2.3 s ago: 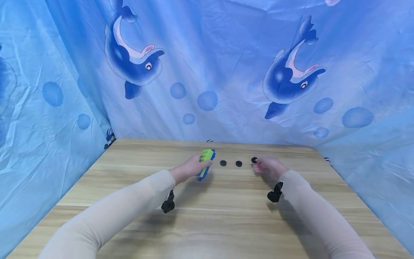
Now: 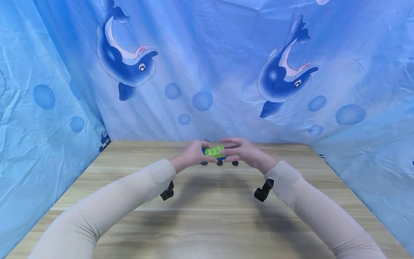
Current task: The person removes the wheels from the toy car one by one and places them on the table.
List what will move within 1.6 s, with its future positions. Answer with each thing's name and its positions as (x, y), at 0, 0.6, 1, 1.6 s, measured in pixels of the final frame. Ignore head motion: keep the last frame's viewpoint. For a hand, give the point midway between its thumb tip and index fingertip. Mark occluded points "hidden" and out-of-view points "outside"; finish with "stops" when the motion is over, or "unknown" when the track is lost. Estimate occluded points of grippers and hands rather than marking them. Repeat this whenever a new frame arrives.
green and blue toy car: (214, 153) (214, 154) (216, 152) (215, 169)
left hand: (212, 156) (213, 160) (204, 153) (203, 170)
right hand: (218, 147) (214, 152) (221, 152) (220, 169)

